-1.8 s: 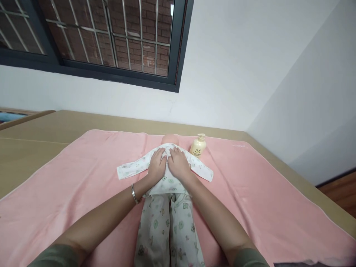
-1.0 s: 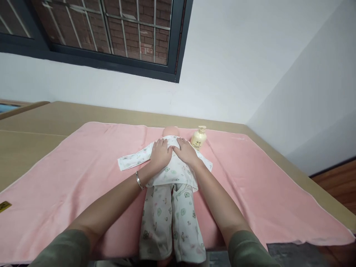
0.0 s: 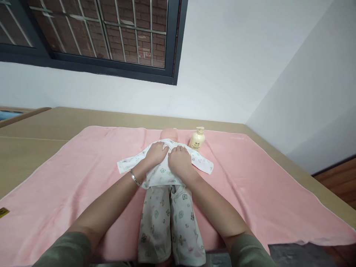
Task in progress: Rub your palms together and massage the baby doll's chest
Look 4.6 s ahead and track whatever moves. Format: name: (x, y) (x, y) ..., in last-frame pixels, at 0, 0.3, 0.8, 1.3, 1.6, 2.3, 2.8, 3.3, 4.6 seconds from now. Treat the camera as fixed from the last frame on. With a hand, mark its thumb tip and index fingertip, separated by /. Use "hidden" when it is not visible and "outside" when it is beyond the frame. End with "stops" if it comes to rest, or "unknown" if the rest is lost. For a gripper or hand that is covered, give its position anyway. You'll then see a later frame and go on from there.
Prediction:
right hand: (170, 152)/(174, 148) (173, 145)/(175, 142) (173, 147)/(175, 150) (173, 145)/(174, 145) (170, 149)/(172, 152) (169, 152)/(169, 148) (172, 146)/(172, 143) stops

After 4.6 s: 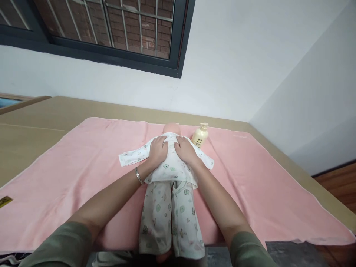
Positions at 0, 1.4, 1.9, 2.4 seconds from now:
right hand: (176, 143)/(175, 137) (198, 166)/(190, 145) unknown

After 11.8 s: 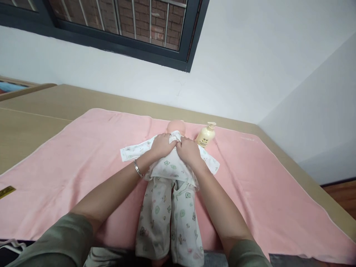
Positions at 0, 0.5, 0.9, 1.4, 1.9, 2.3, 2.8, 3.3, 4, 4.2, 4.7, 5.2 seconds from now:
right hand: (179, 141)/(179, 141) (180, 137)/(179, 141) (178, 142)/(180, 141) (179, 140)/(181, 139) (180, 138)/(181, 138) (180, 141)/(179, 142) (181, 139)/(180, 138) (179, 143)/(179, 143) (179, 140)/(180, 145) (180, 139)/(180, 140) (178, 141)/(178, 141) (178, 138)/(178, 130)

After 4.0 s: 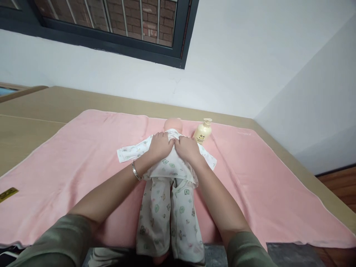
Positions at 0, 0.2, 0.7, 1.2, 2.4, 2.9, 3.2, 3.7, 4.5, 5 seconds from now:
left hand: (172, 138)/(168, 138) (173, 142)/(170, 137) (169, 136)/(169, 136) (166, 134)/(169, 136) (174, 141)/(176, 134) (187, 117)/(199, 120) (188, 111)/(199, 117) (176, 123)/(191, 127) (165, 110)/(197, 103) (219, 196)/(216, 137)
right hand: (176, 138)/(177, 142) (177, 137)/(177, 138) (175, 138)/(175, 138) (175, 136)/(174, 127) (192, 127)/(191, 115) (204, 129)/(205, 114) (203, 129)/(201, 118) (199, 128)/(200, 119) (156, 156)/(190, 113) (211, 161)/(225, 104)

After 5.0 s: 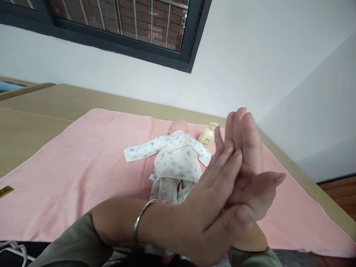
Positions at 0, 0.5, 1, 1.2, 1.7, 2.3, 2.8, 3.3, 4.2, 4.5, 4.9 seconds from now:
left hand: (245, 200)/(236, 144) (193, 168)/(186, 127) (250, 229)/(260, 166) (199, 143)/(202, 129) (173, 134)/(177, 133) (172, 134)/(177, 135) (175, 140)/(175, 134) (177, 142)/(175, 137) stops
right hand: (238, 166)/(248, 113) (171, 237)/(187, 168) unknown

